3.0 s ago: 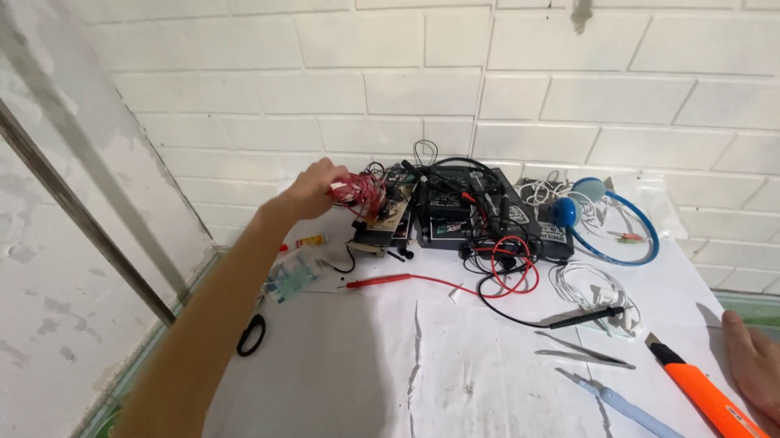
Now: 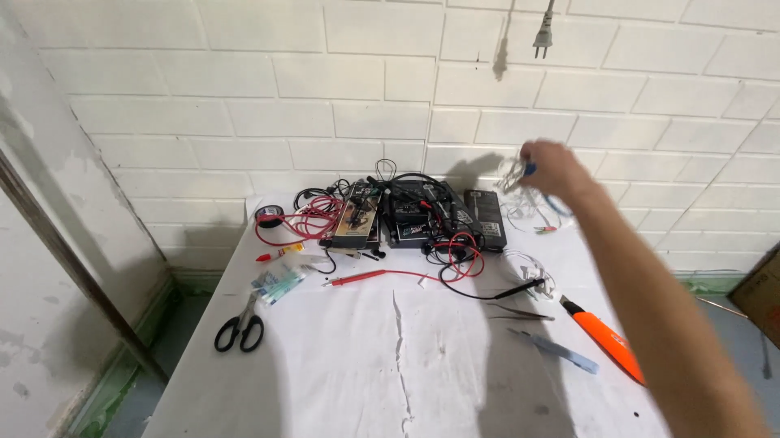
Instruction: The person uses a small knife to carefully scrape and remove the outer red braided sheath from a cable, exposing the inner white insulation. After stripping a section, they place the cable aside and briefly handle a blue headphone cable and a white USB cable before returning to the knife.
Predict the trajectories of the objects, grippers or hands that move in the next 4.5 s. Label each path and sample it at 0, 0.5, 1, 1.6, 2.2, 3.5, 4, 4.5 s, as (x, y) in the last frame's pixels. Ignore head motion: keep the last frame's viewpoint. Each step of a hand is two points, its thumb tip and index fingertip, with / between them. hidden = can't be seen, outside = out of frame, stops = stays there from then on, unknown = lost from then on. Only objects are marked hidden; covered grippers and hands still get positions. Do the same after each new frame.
blue headphones with white cord: (539, 189) (573, 60) (466, 130) (456, 349) (423, 329) (435, 332) (426, 325) (448, 348)
small light-blue knife: (561, 350) (561, 350) (561, 350) (561, 350) (561, 350) (576, 312) (546, 254) hidden
right hand: (523, 187)/(524, 166) (565, 84)/(562, 38) (460, 181)/(465, 136) (471, 431)/(438, 394) (452, 393)/(416, 394) (604, 332)/(588, 311) (529, 269)/(553, 269) (536, 263)/(549, 266)

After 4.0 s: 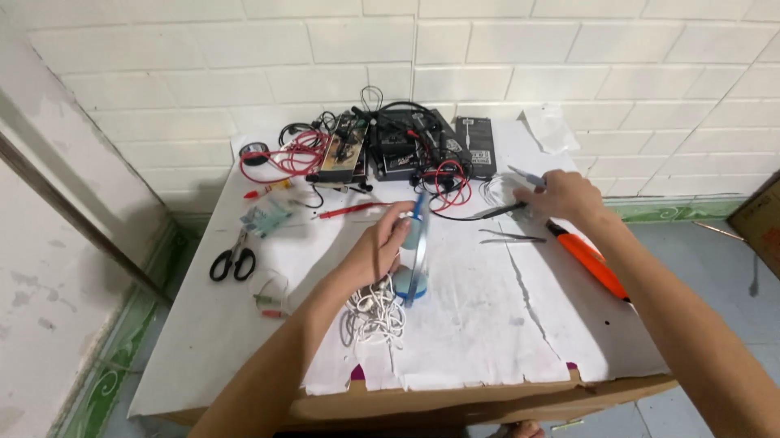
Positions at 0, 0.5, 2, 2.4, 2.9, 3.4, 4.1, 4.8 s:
blue headphones with white cord: (411, 252) (428, 271) (454, 291) (456, 293) (455, 294) (452, 295) (456, 294) (445, 295)
small light-blue knife: (533, 180) hidden (522, 165) (522, 151) (514, 158) (511, 208) (577, 162) (534, 223)
white earphone cable: (503, 192) (504, 196) (519, 178) (523, 177) (525, 183) (525, 176) stops
left hand: (404, 223)/(412, 211) (424, 240)/(434, 234) (435, 252)/(428, 252) (435, 270)/(429, 258) (436, 270)/(432, 257) (434, 268)/(432, 256) (436, 267)/(435, 257) (394, 236)/(402, 234)
right hand: (513, 195)/(538, 194) (523, 190)/(535, 192) (507, 183)/(531, 180) (515, 172)/(530, 167) (502, 182)/(503, 174) (513, 229)/(516, 217) (567, 183)/(581, 188) (540, 236)/(528, 223)

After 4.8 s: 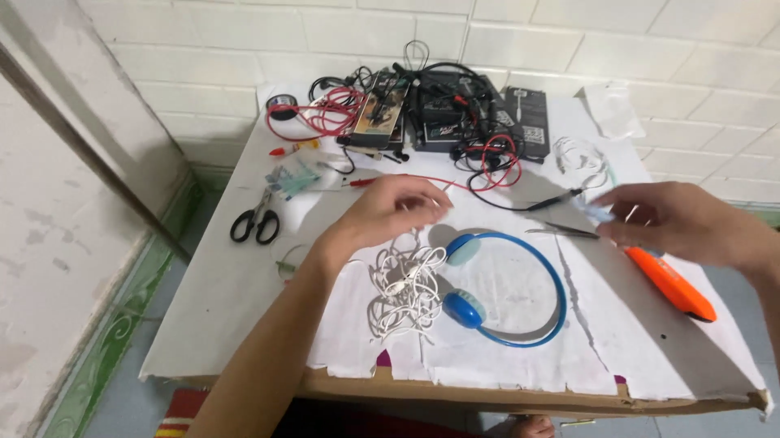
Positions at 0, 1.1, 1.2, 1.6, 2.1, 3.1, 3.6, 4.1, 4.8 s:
blue headphones with white cord: (494, 287) (506, 288) (506, 289) (502, 288) (500, 295) (602, 84) (584, 51) (566, 90) (566, 90)
small light-blue knife: (600, 215) (525, 265) (525, 266) (504, 282) (546, 261) (670, 101) (622, 71) (611, 117) outside
white earphone cable: (583, 162) (583, 162) (583, 162) (583, 162) (583, 162) (583, 162) (583, 162) (580, 157) (642, 64)
left hand: (443, 214)/(450, 212) (457, 221)/(454, 251) (470, 236)/(455, 233) (466, 229)/(447, 272) (452, 215)/(431, 250) (549, 15)/outside (575, 4)/outside (557, 108)/(590, 46) (369, 348)/(385, 285)
right hand: (605, 232)/(590, 215) (535, 294)/(517, 251) (534, 297)/(519, 255) (504, 298)/(498, 279) (544, 267)/(555, 261) (656, 127)/(631, 138) (605, 85)/(602, 99) (591, 137)/(612, 136) (653, 21)/(648, 41)

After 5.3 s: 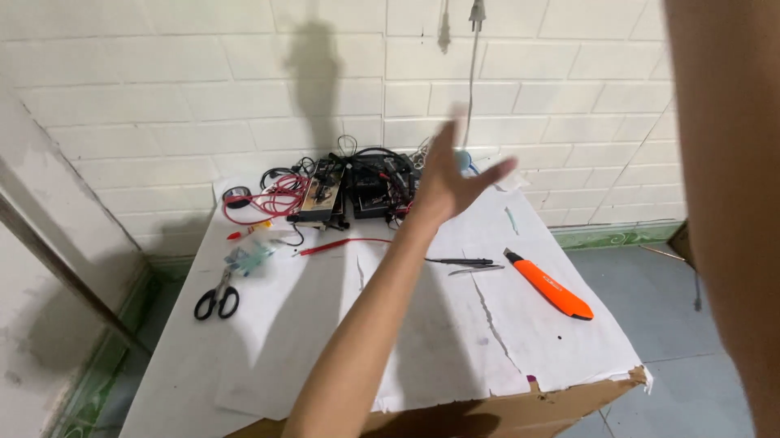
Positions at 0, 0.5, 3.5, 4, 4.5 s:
small light-blue knife: hidden hidden (397, 274) (441, 248) (571, 243)
left hand: (508, 161)/(457, 120) (489, 242)/(511, 283) unknown

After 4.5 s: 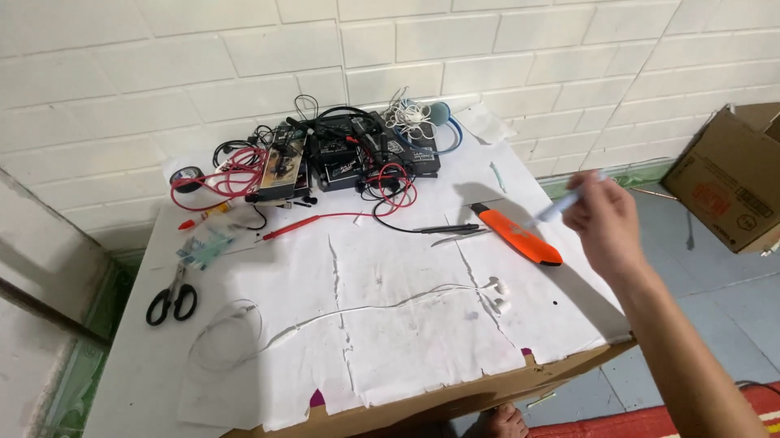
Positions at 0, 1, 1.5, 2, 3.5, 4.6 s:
small light-blue knife: (564, 202) (488, 242) (634, 298) (489, 279) (515, 255) (523, 228)
white earphone cable: (347, 311) (329, 315) (337, 316) (346, 313) (451, 280) (464, 304)
left hand: outside/(440, 404) (456, 289)/(458, 288) (433, 289)/(468, 273) (457, 291)/(460, 291) (434, 281)/(454, 280) (465, 311)/(461, 300)
right hand: (584, 175)/(568, 187) (492, 261)/(493, 248) (629, 295)/(601, 298) (455, 308)/(462, 278) (486, 277)/(507, 286) (526, 242)/(543, 251)

